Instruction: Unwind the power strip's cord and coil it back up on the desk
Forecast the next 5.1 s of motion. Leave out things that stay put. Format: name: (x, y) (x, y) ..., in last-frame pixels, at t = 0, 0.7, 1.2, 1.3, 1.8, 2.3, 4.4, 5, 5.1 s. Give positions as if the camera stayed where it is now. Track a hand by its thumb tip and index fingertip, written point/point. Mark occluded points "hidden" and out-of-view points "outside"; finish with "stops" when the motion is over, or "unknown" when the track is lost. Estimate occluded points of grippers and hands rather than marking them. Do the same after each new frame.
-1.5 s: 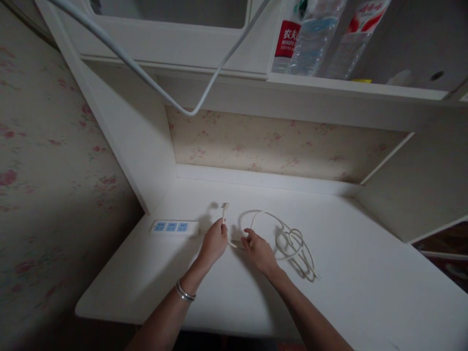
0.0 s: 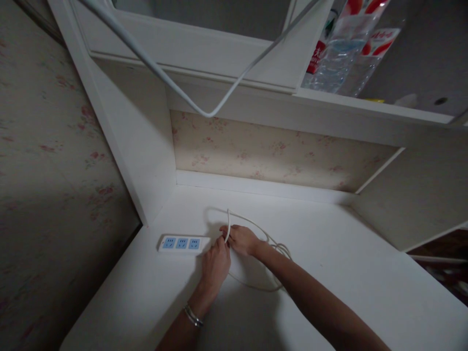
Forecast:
white power strip cord with plug: (263, 255) (276, 248) (274, 242) (275, 242) (278, 244) (295, 243) (270, 280) (262, 276) (263, 277)
left hand: (225, 244)/(225, 244) (230, 243)/(226, 247) (232, 246)/(234, 242) (240, 249)/(241, 240) (244, 249)/(242, 251) (239, 243)/(237, 247) (225, 251)/(227, 239) (228, 249)/(231, 242) (229, 250)/(230, 241)
right hand: (226, 234)/(222, 232) (335, 221)/(336, 228) (324, 244)/(321, 250) (315, 241)/(314, 250) (346, 231)/(346, 237) (375, 242)/(368, 241) (248, 252)/(245, 252) (240, 244)/(233, 230) (239, 244)/(232, 237)

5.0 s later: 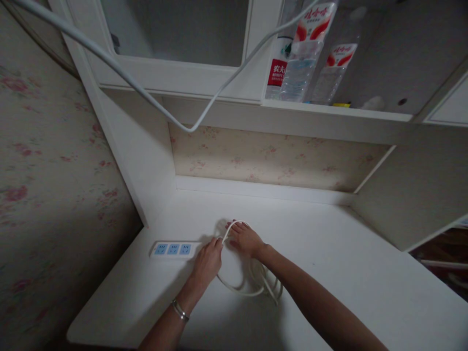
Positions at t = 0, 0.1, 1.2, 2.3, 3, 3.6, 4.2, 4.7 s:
white power strip with blue sockets: (176, 250) (176, 250) (176, 250) (180, 243) (185, 244) (188, 246) (196, 247) (194, 246)
white power strip cord with plug: (252, 273) (252, 274) (264, 249) (253, 247) (254, 251) (252, 252) (249, 246) (244, 243)
left hand: (220, 247)/(224, 241) (220, 248)/(223, 240) (226, 251)/(228, 251) (219, 250)/(220, 252) (218, 247)/(221, 236) (219, 244)/(216, 231) (225, 240)/(224, 240) (227, 246)/(227, 250)
right hand: (232, 243)/(225, 229) (231, 243)/(225, 237) (346, 231)/(346, 238) (229, 247)/(233, 260) (219, 239)/(214, 244) (233, 274)/(226, 274) (239, 259)/(236, 242) (231, 251)/(233, 247)

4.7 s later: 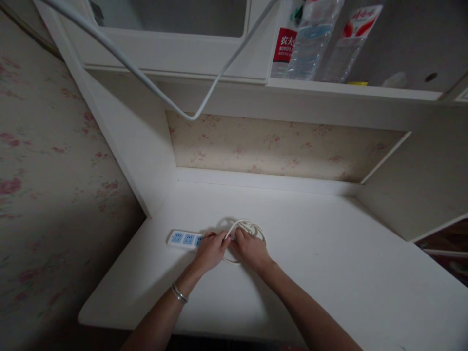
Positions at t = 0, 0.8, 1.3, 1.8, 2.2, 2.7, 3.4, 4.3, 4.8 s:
white power strip with blue sockets: (192, 240) (192, 239) (193, 239) (192, 241) (192, 241) (191, 241) (196, 241) (191, 221) (190, 202)
white power strip cord with plug: (246, 234) (267, 242) (262, 257) (244, 267) (237, 260) (238, 259) (233, 252) (228, 203) (219, 197)
left hand: (229, 237)/(229, 240) (233, 240)/(231, 244) (234, 237)/(231, 241) (223, 238)/(223, 241) (223, 233)/(222, 241) (222, 237)/(224, 239) (188, 253)/(191, 240) (192, 227)/(183, 228) (192, 206)/(184, 208)
right hand: (233, 242)/(235, 237) (289, 223)/(292, 233) (275, 278)/(274, 282) (235, 241)/(242, 246) (227, 231)/(235, 235) (234, 227)/(237, 233) (243, 279)/(233, 248) (235, 206)/(242, 198) (214, 210)/(221, 200)

